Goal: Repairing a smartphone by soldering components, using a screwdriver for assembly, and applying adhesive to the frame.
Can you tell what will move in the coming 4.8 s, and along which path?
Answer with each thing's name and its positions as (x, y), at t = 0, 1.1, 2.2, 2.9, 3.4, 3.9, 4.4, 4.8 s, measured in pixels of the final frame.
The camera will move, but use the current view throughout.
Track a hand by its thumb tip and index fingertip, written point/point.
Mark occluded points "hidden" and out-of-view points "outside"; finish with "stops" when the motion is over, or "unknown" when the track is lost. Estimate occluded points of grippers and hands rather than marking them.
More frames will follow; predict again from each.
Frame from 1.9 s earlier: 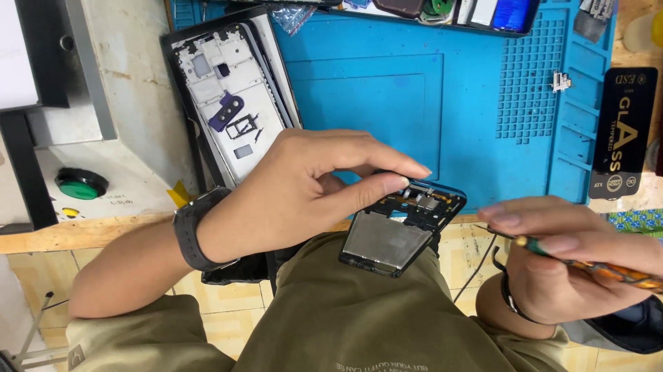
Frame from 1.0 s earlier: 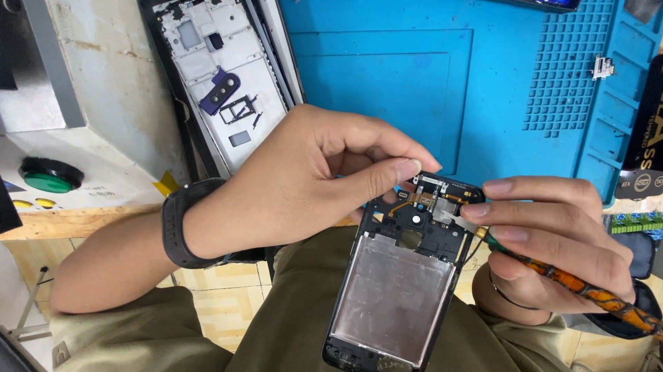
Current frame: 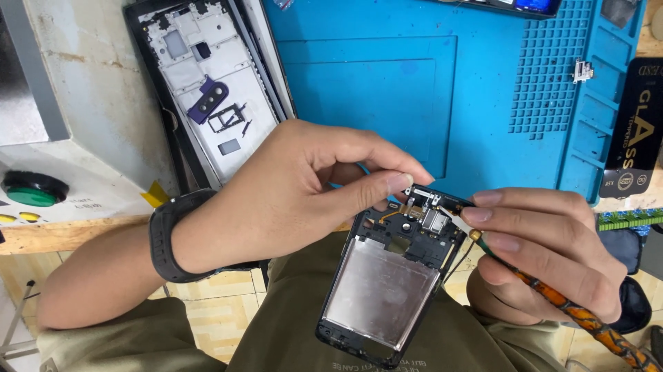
black phone midframe with silver plate: (392, 273) (390, 263) (375, 253) (372, 261) (370, 260) (371, 260) (372, 263) (387, 219)
orange-handled blade tool: (549, 295) (523, 296) (502, 283) (505, 289) (501, 286) (505, 280) (521, 282) (559, 268)
small phone module with flex cable: (413, 211) (415, 208) (397, 199) (397, 206) (393, 203) (394, 204) (394, 204) (387, 168)
left hand: (407, 178)/(427, 179) (405, 180)/(430, 179) (393, 170)/(415, 173) (396, 179)/(416, 179) (395, 172)/(414, 177) (394, 174)/(413, 179) (389, 171)/(409, 179) (374, 142)/(392, 144)
right hand: (484, 277)/(493, 243) (463, 271)/(477, 232) (443, 256)/(458, 231) (446, 271)/(458, 241) (443, 262)/(458, 232) (446, 264)/(461, 234) (450, 258)/(459, 222) (507, 246)/(492, 201)

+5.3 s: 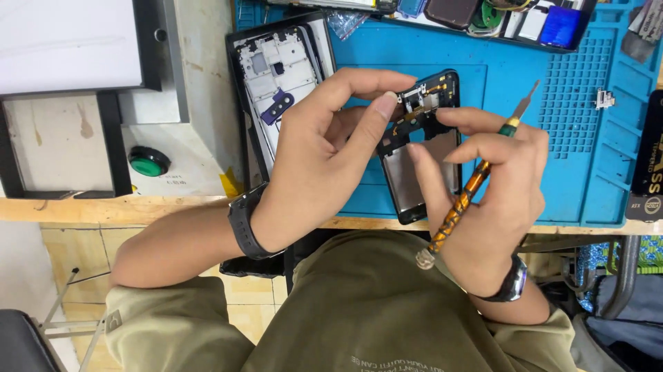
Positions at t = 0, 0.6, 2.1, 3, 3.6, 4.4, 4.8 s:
black phone midframe with silver plate: (421, 145) (416, 150) (415, 150) (405, 154) stops
orange-handled blade tool: (477, 178) (455, 170) (502, 219) (533, 217) (531, 240) (517, 156) (532, 319)
small phone module with flex cable: (414, 103) (406, 114) (452, 156) (500, 164) (500, 180) (478, 114) (469, 251)
left hand: (387, 102)/(406, 85) (385, 108)/(399, 98) (386, 112)/(405, 79) (233, 286)/(285, 218) outside outside (426, 281)/(437, 243)
right hand: (420, 138)/(461, 160) (409, 120)/(436, 145) (452, 168)/(489, 191) (500, 172)/(526, 195) (503, 188)/(529, 211) (490, 119)/(513, 134) (474, 266)/(504, 294)

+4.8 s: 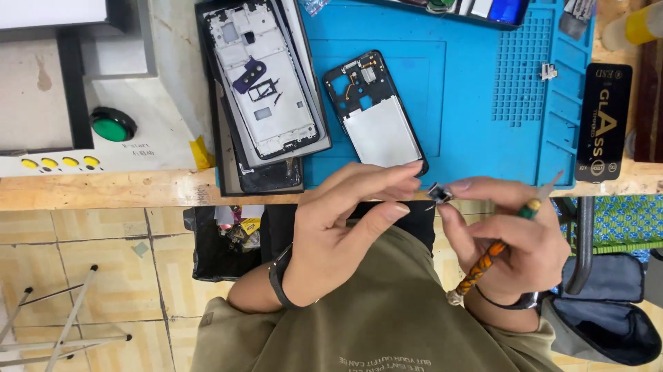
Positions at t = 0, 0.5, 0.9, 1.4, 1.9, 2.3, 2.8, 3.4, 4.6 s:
orange-handled blade tool: (497, 248) (519, 236) (510, 223) (498, 224) (484, 228) (480, 227) (480, 230) (481, 232) (413, 185)
small phone module with flex cable: (438, 194) (422, 205) (425, 205) (406, 212) (414, 205) (411, 205) (415, 208) (410, 209) hidden
left hand: (399, 208)/(407, 170) (412, 203)/(419, 188) (411, 198)/(419, 186) (417, 206)/(426, 194) (407, 210)/(416, 197) (400, 211)/(408, 197) (399, 216)/(408, 201) (397, 216)/(403, 203) (229, 201)/(209, 183)
right hand: (444, 208)/(472, 230) (462, 220)/(493, 221) (448, 207)/(487, 208) (442, 213)/(471, 215) (431, 208)/(461, 214) (428, 208)/(456, 215) (427, 213)/(456, 218) (430, 213)/(458, 220) (370, 136)/(401, 150)

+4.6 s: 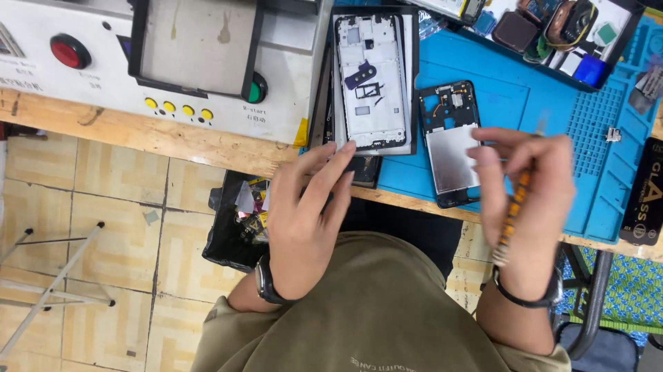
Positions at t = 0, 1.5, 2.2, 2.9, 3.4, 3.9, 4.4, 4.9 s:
orange-handled blade tool: (518, 196) (578, 266) (580, 263) (577, 262) (547, 253) (551, 263) (540, 256) (473, 219)
shallow black box tray: (375, 81) (502, 168) (495, 173) (489, 174) (445, 173) (449, 179) (439, 172) (382, 135)
silver phone chassis with loose parts: (370, 82) (497, 171) (492, 175) (485, 174) (443, 173) (444, 178) (434, 172) (377, 136)
fingerprint sensor with gold flex cable: hidden (359, 159) (359, 159) (364, 145) (385, 118) hidden hidden hidden
left hand: (346, 174)/(351, 151) (438, 247)/(447, 240) (340, 164)/(349, 155) (344, 141)/(351, 141) (368, 114)/(374, 114) (406, 17)/(431, 26) (435, 21)/(439, 22) (364, 185)/(342, 137)
right hand: (484, 147)/(514, 164) (529, 235)/(563, 245) (529, 232)/(564, 244) (526, 230)/(560, 241) (499, 230)/(533, 236) (504, 238)/(538, 247) (494, 229)/(529, 237) (432, 191)/(461, 200)

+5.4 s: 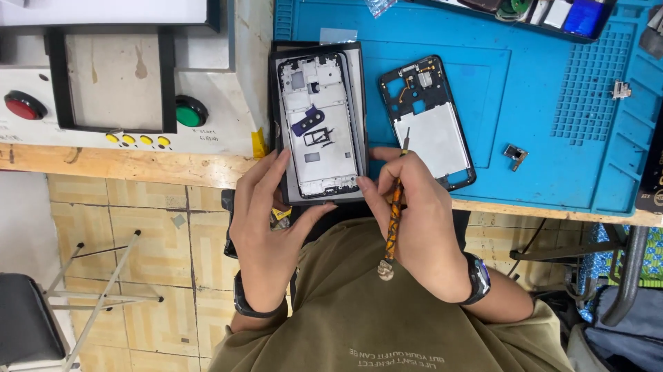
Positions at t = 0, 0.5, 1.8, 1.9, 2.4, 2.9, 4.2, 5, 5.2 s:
orange-handled blade tool: (396, 207) (415, 212) (514, 97) (463, 59) (384, 47) (391, 50) hidden hidden (390, 50)
silver phone chassis with loose parts: (318, 125) (329, 123) (317, 121) (316, 122) (304, 116) (308, 108) (310, 111) stops
pale lavender phone back cover: (357, 109) (362, 116) (335, 131) (335, 131) (335, 131) (355, 119) (334, 103) (338, 107) (339, 105)
left hand: (330, 203)/(286, 154) (330, 202)/(294, 162) (345, 182)/(302, 144) (342, 185)/(296, 141) (323, 186)/(291, 149) (323, 182)/(303, 146) (346, 178)/(318, 147) (339, 180)/(315, 150) (337, 179)/(311, 148)
right hand: (366, 182)/(387, 190) (375, 188)/(400, 195) (447, 98)/(399, 108) (413, 82)/(370, 95) (381, 65)/(352, 70) (376, 60)/(347, 64) unknown

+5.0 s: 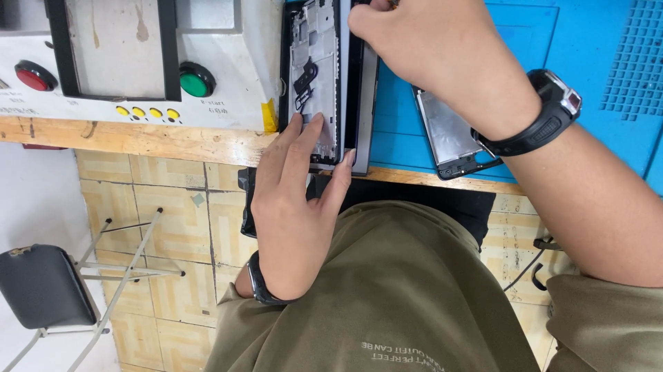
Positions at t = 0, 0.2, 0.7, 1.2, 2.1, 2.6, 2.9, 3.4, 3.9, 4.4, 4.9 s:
orange-handled blade tool: hidden (407, 5) (395, 13) (451, 12) outside outside outside outside outside outside outside
small phone module with flex cable: hidden hidden hidden hidden (551, 133) (551, 133) (551, 133) (551, 133) (551, 133) (570, 130) outside
purple phone midframe with silver plate: (354, 88) (359, 90) (355, 87) (382, 99) (563, 163) (611, 165) (624, 177) (638, 231) (629, 249) (642, 270) outside
pale lavender phone back cover: (344, 72) (346, 70) (333, 68) (344, 63) (357, 73) (364, 74) (357, 74) stops
left hand: (345, 156)/(318, 121) (343, 154)/(314, 119) (332, 150)/(311, 118) (335, 151)/(310, 118) (351, 158)/(333, 117) (358, 164)/(334, 121) (430, 196)/(436, 179) (395, 176)/(421, 170) (548, 145)/(607, 109) (584, 136)/(652, 106) outside
right hand: (369, 17)/(394, 29) (389, 2)/(411, 25) (383, 17)/(394, 37) (439, 25)/(429, 18) (638, 91)/(608, 118) outside outside outside outside outside outside

